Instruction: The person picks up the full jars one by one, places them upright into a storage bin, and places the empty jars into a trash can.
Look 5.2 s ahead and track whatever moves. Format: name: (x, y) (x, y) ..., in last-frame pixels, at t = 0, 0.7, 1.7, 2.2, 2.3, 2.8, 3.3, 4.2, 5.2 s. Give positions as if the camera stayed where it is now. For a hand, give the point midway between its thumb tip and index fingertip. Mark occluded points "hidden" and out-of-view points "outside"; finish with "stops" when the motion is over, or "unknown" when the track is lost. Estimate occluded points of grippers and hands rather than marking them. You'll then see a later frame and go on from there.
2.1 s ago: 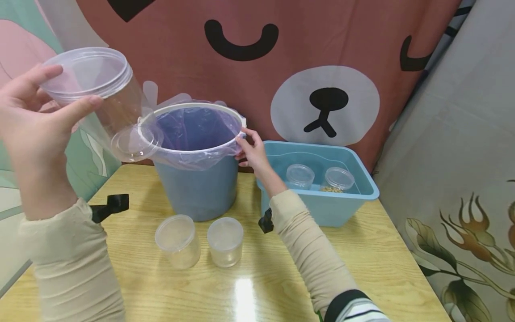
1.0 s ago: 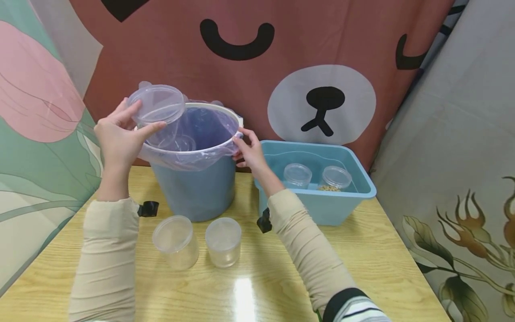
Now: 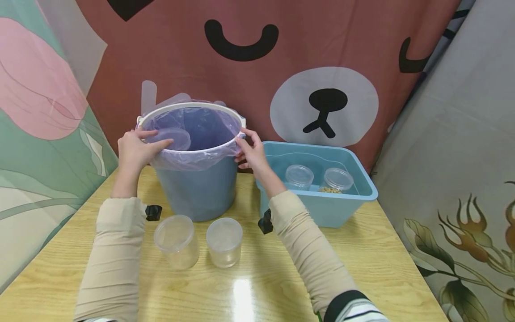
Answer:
left hand: (165, 134) (161, 137) (148, 162) (149, 184) (150, 188) (159, 204) (171, 222) (180, 236) (176, 223)

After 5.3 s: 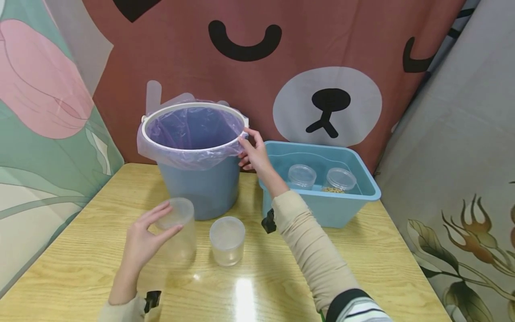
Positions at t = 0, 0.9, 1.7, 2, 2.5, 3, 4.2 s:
empty clear plastic jar: (176, 229) (171, 208) (154, 153) (153, 128) (168, 108) (178, 126) hidden
left hand: (177, 219) (169, 199) (145, 136) (144, 105) (159, 91) (180, 117) (187, 144)

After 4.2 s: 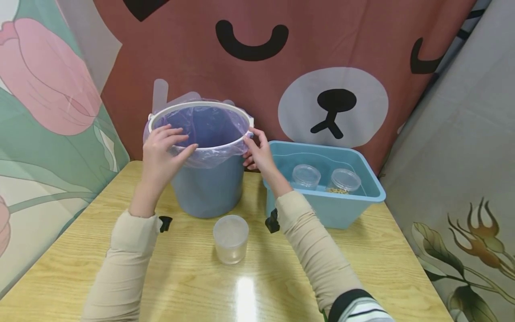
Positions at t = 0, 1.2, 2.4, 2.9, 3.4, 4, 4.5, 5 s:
empty clear plastic jar: (231, 239) (231, 239) (231, 239) (232, 238) (230, 234) (224, 218) (220, 191) (207, 152)
left hand: (193, 142) (212, 209) (231, 240) (234, 239) (231, 231) (224, 215) (218, 187) (198, 144)

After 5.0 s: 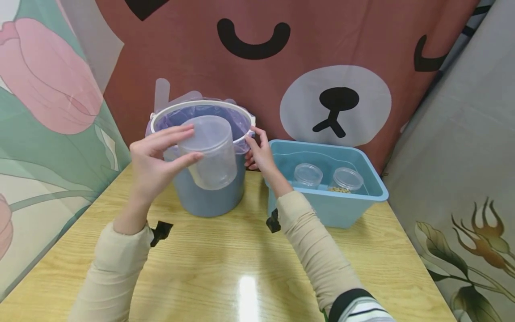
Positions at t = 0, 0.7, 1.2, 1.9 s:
empty clear plastic jar: (209, 152) (204, 108) (206, 123) hidden
left hand: (200, 144) (197, 100) (208, 118) (209, 121)

